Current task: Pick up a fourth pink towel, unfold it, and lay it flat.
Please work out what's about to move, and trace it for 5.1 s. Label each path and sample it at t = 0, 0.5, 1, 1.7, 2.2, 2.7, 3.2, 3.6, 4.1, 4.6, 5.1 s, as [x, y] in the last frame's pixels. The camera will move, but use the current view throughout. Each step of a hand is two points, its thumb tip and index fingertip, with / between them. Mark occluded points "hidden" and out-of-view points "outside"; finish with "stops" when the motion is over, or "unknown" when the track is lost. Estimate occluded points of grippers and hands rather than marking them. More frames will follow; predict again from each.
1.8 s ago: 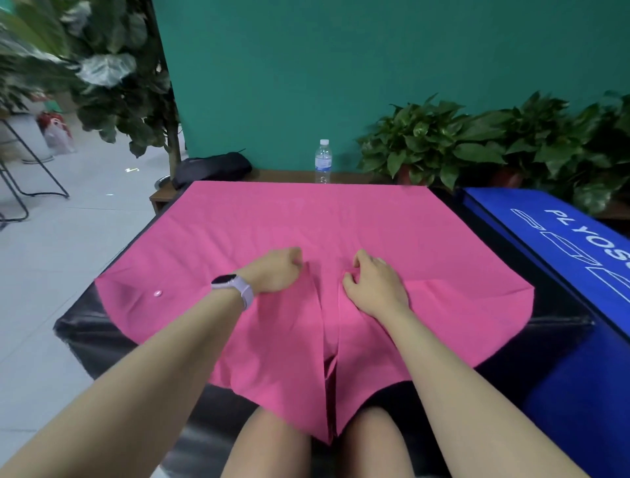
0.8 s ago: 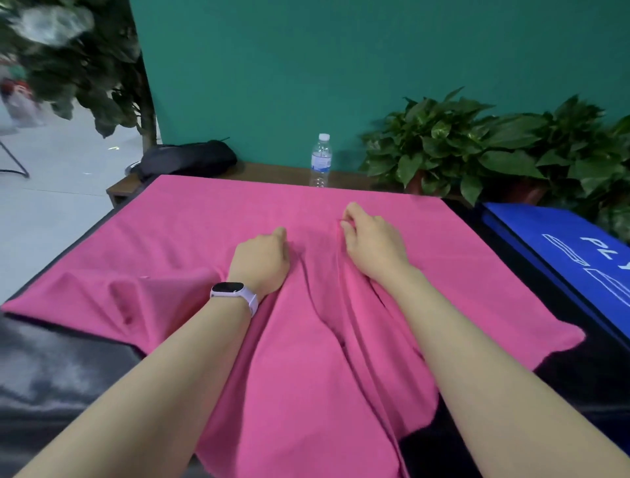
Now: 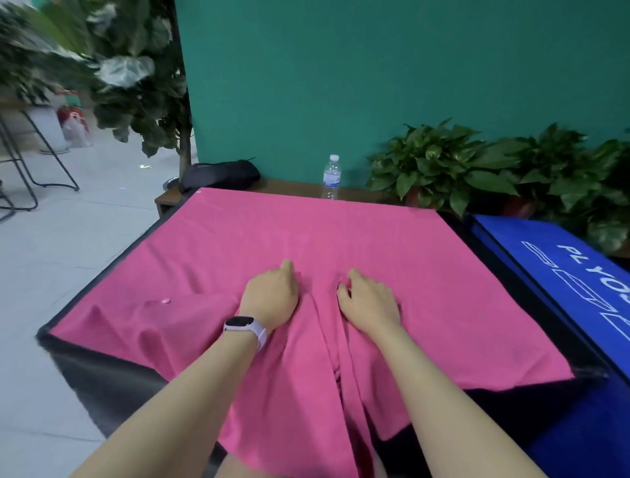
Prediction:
large pink towel: [315, 296] [315, 315] [313, 314] [305, 302] [304, 294] [309, 299] [306, 321] [307, 319] [309, 301] [310, 296] [307, 302]
left hand: [288, 278]/[285, 279] [289, 298]/[275, 300] [292, 298]/[277, 305] [282, 252]/[276, 261] [280, 249]/[275, 260] [277, 264]/[274, 272] [271, 296]/[265, 304] [281, 218]/[274, 227] [282, 233]/[276, 241] [278, 239]/[274, 248] [267, 253]/[264, 263]
right hand: [343, 281]/[351, 286] [343, 307]/[347, 312] [353, 300]/[365, 317] [348, 299]/[353, 308] [343, 245]/[344, 252] [348, 260]/[351, 267] [353, 289]/[357, 301] [353, 289]/[358, 302] [352, 279]/[358, 294] [353, 240]/[357, 247] [352, 259]/[355, 268]

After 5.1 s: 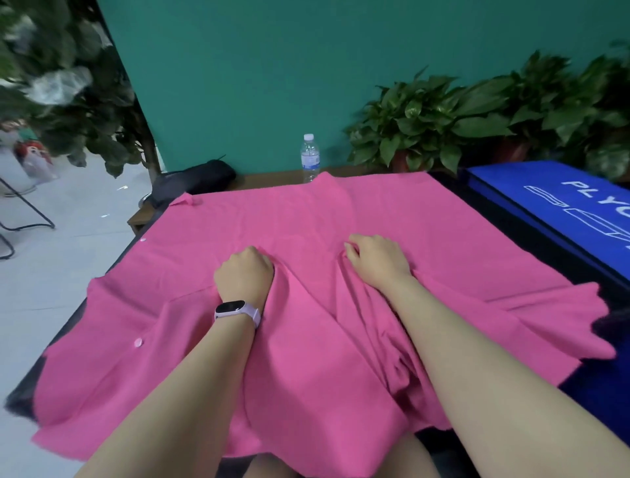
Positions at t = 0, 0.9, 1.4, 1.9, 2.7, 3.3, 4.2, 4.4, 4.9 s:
large pink towel: [310, 301] [316, 317] [308, 304] [307, 289] [304, 299] [311, 333] [313, 310] [310, 309] [310, 303]
left hand: [254, 257]/[254, 268] [268, 214]/[266, 225] [257, 225]/[255, 237] [258, 224]/[256, 238] [251, 234]/[248, 244] [239, 280]/[238, 290] [243, 199]/[243, 207] [255, 221]/[256, 236] [262, 226]/[257, 240]
right hand: [349, 244]/[354, 252] [359, 257]/[366, 271] [354, 255]/[368, 272] [352, 192]/[362, 200] [339, 223]/[348, 228] [349, 256]/[356, 260] [351, 253]/[360, 267] [348, 252]/[358, 265] [345, 209]/[352, 220]

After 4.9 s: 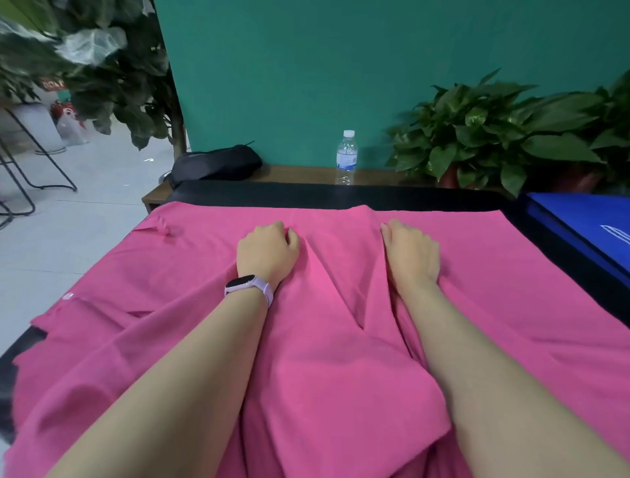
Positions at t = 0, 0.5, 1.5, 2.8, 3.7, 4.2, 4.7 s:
large pink towel: [330, 330] [327, 351] [337, 392] [333, 358] [334, 385] [341, 382] [346, 384]
left hand: [287, 231]/[278, 246] [278, 255]/[270, 271] [269, 210]/[276, 196] [280, 244]/[284, 248] [251, 224]/[254, 231] [250, 251]/[249, 244] [249, 248]/[254, 237]
right hand: [387, 225]/[393, 239] [394, 255]/[395, 266] [395, 294]/[403, 316] [395, 228]/[403, 243] [404, 255]/[414, 278] [429, 248]/[436, 261] [505, 264]/[507, 283]

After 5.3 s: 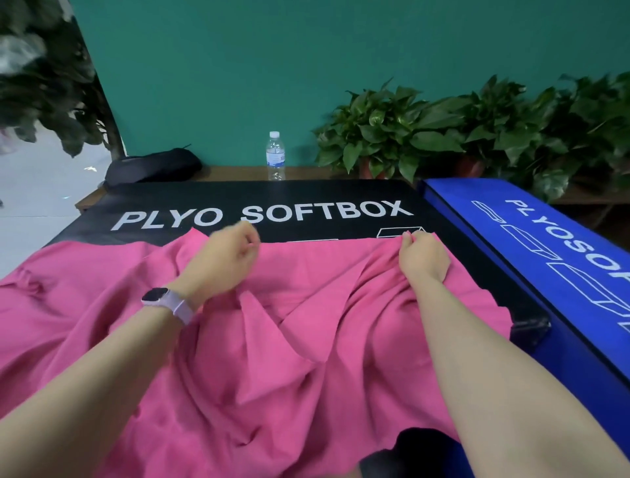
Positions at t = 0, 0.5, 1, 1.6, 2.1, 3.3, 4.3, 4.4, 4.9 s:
large pink towel: [271, 345] [270, 356] [264, 344] [268, 332] [266, 326] [282, 322] [267, 320] [272, 320] [253, 319]
left hand: [251, 251]/[256, 251] [284, 292]/[261, 302] [239, 246]/[231, 257] [237, 257]/[240, 259] [265, 220]/[259, 228] [261, 234]/[244, 249] [261, 232]/[249, 235] [260, 232]/[249, 236] [208, 238]/[204, 227]
right hand: [412, 232]/[409, 249] [415, 231]/[412, 244] [416, 229]/[412, 247] [438, 233]/[444, 249] [446, 244]/[447, 257] [431, 224]/[434, 232] [373, 211]/[375, 202] [304, 205]/[308, 208] [268, 232]/[253, 227]

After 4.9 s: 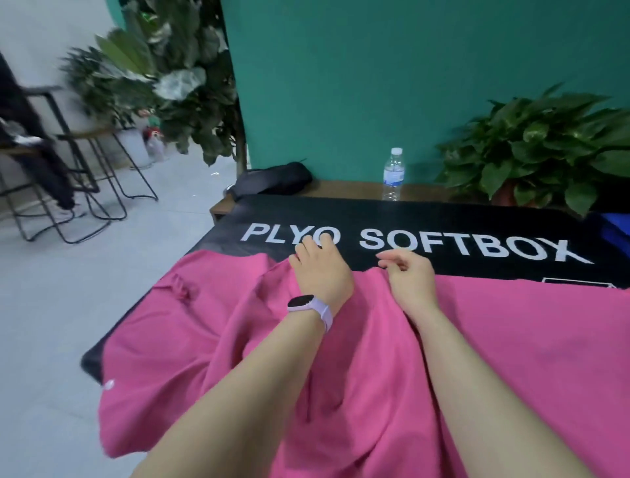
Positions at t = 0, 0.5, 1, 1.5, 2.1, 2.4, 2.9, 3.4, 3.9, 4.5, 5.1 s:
large pink towel: [369, 365] [363, 375] [364, 369] [363, 374] [353, 370] [350, 370] [357, 389] [360, 410] [355, 470] [367, 414] [374, 375]
left hand: [330, 264]/[327, 251] [273, 274]/[260, 276] [167, 269]/[167, 282] [170, 271]/[168, 269] [186, 248]/[171, 265] [180, 257]/[168, 268] [279, 280]/[255, 274] [280, 315]/[260, 286] [257, 372]/[244, 333] [284, 319]/[261, 289] [285, 280]/[273, 280]
right hand: [394, 265]/[378, 258] [380, 270]/[363, 269] [384, 273]/[363, 272] [372, 277]/[355, 277] [372, 276]/[351, 273] [369, 277]/[344, 272] [387, 278]/[387, 272] [491, 326]/[544, 321] [530, 401]/[608, 398] [495, 341]/[566, 334] [475, 288]/[514, 285]

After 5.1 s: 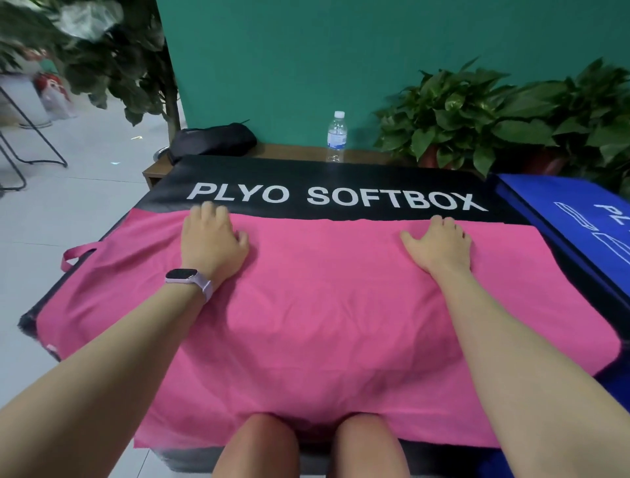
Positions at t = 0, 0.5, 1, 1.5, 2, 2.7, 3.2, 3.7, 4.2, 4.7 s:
large pink towel: [325, 310] [323, 332] [326, 342] [327, 295] [327, 261] [330, 276] [331, 298] [330, 265] [328, 243] [322, 243]
left hand: [240, 234]/[227, 234] [274, 284]/[245, 270] [283, 298]/[254, 258] [290, 249]/[265, 223] [297, 212]/[277, 196] [301, 257]/[278, 237] [295, 287]/[270, 254] [312, 243]/[290, 218] [310, 214]/[292, 199] [397, 278]/[394, 250]
right hand: [405, 233]/[433, 229] [398, 266]/[420, 257] [399, 290]/[416, 264] [386, 245]/[402, 228] [377, 210]/[393, 198] [377, 247]/[388, 230] [379, 287]/[395, 261] [368, 251]/[384, 225] [360, 218]/[376, 202] [422, 242]/[429, 231]

